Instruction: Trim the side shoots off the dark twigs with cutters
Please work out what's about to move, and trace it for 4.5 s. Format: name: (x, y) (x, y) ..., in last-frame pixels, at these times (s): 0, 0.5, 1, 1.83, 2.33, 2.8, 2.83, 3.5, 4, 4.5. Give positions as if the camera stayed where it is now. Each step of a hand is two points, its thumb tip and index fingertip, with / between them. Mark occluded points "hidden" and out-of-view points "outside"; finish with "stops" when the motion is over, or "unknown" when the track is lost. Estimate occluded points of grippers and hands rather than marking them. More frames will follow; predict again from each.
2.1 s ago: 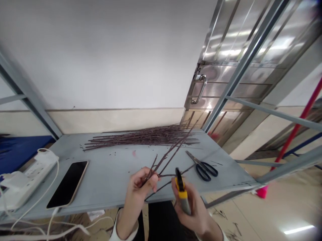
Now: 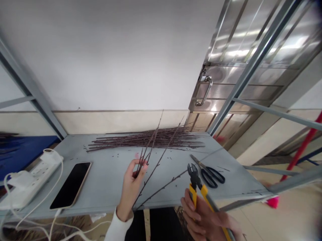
yellow-handled cutters: (200, 193) (193, 180) (183, 168) (179, 164) stops
dark-handled scissors: (207, 171) (207, 171) (207, 171) (225, 163) (183, 177) (178, 177) (179, 177) (191, 165) (203, 171) (175, 164)
branched dark twig sprig: (144, 167) (145, 165) (144, 161) (146, 162) (147, 163) (150, 163) (150, 163) (145, 163) (145, 158) (147, 156)
left hand: (148, 165)/(145, 165) (147, 164)/(146, 163) (144, 157)/(143, 163) (146, 160)/(144, 167) (149, 161)/(146, 168) (152, 162)/(148, 170) (152, 162)/(148, 170) (143, 159)/(142, 166) (148, 156)/(146, 158) (150, 157)/(148, 155)
right hand: (215, 217)/(194, 207) (193, 188)/(196, 188) (185, 165)/(187, 163) (225, 170)/(234, 169) (183, 184)/(186, 182) (174, 181)/(181, 182) (174, 182)/(181, 182) (199, 172)/(200, 178) (208, 188)/(201, 182) (176, 181)/(174, 176)

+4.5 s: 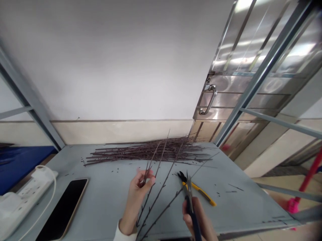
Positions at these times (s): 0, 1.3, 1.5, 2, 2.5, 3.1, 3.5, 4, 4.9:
dark-handled scissors: (191, 204) (198, 198) (200, 198) (198, 201) (196, 200) (210, 195) (209, 191) (210, 186) (208, 184)
branched dark twig sprig: (151, 175) (154, 183) (155, 187) (157, 191) (157, 190) (154, 182) (153, 184) (155, 188) (156, 192)
left hand: (154, 177)/(152, 174) (157, 188)/(158, 188) (158, 193)/(160, 193) (159, 197)/(162, 196) (160, 195)/(162, 194) (160, 182)/(159, 180) (160, 188)/(158, 190) (162, 193)/(159, 193) (163, 200)/(161, 199)
right hand: (186, 212)/(182, 202) (189, 198)/(189, 187) (188, 204)/(190, 189) (187, 204)/(191, 192) (186, 205)/(189, 191) (197, 197)/(198, 193) (196, 192)/(197, 185) (200, 192)/(201, 190) (194, 183)/(212, 186)

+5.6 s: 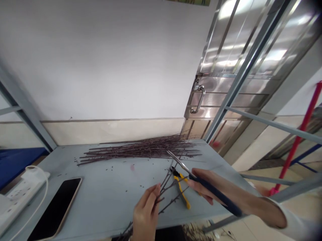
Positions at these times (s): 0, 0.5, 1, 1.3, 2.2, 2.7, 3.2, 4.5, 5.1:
dark-handled scissors: hidden hidden hidden hidden (197, 176) (195, 176) (201, 175) (228, 186) (209, 189)
branched dark twig sprig: (161, 191) (158, 192) (154, 191) (154, 193) (154, 194) (155, 194) (164, 196) (148, 190) (146, 191)
left hand: (156, 198)/(162, 188) (154, 194)/(159, 187) (152, 196)/(156, 186) (154, 196)/(159, 188) (156, 192)/(161, 193) (162, 193)/(163, 197) (162, 198)/(167, 191) (150, 190)/(151, 191) (148, 191)/(148, 189)
right hand: (185, 184)/(199, 189) (184, 180)/(197, 181) (189, 179)/(199, 177) (186, 177)/(199, 176) (193, 172)/(201, 166) (188, 176)/(202, 166) (191, 173)/(204, 166) (224, 180)/(234, 187) (192, 188)/(192, 180)

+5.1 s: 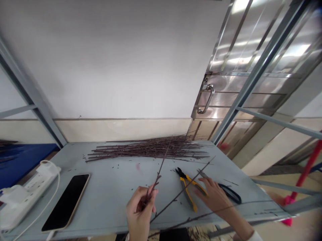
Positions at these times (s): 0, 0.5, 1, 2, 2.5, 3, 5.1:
yellow-handled cutters: (188, 184) (191, 176) (186, 162) (187, 164) (180, 161) (175, 175) hidden
branched dark twig sprig: (153, 190) (151, 193) (149, 190) (152, 192) (158, 190) (144, 178) (152, 188)
left hand: (155, 191)/(155, 189) (154, 192)/(154, 189) (151, 190)/(153, 188) (156, 190)/(159, 193) (165, 184)/(164, 192) (149, 173)/(150, 171) (162, 188)/(161, 195)
right hand: (198, 189)/(199, 181) (191, 182)/(188, 178) (186, 173)/(177, 157) (182, 169)/(179, 162) (179, 161)/(179, 155) (170, 186)/(171, 183) unknown

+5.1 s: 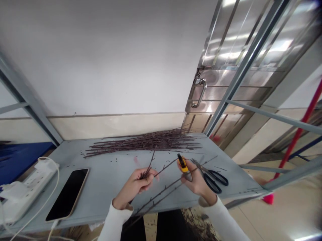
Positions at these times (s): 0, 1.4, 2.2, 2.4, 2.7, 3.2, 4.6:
yellow-handled cutters: hidden (217, 167) (180, 168) stops
branched dark twig sprig: (147, 175) (141, 168) (147, 169) (148, 170) (144, 170) (142, 172) (140, 176)
left hand: (156, 174)/(156, 181) (151, 167)/(149, 165) (156, 171)/(153, 163) (156, 173)/(155, 165) (155, 174)/(154, 169) (154, 178)/(153, 174) (150, 180)/(150, 179)

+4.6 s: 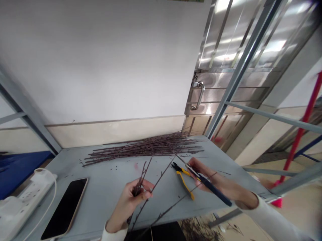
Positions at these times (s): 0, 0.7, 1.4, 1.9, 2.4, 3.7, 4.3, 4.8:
dark-handled scissors: hidden (194, 174) (193, 172) (193, 172) (193, 173) (192, 162) (191, 161) (197, 162)
branched dark twig sprig: (141, 186) (141, 186) (141, 187) (139, 187) (139, 187) (161, 192) (162, 194) (147, 188)
left hand: (152, 191)/(152, 189) (154, 193)/(153, 192) (153, 193)/(153, 192) (152, 192)/(152, 191) (152, 193)/(152, 192) (161, 189)/(165, 188) (163, 193)/(168, 191) (157, 191)/(158, 190)

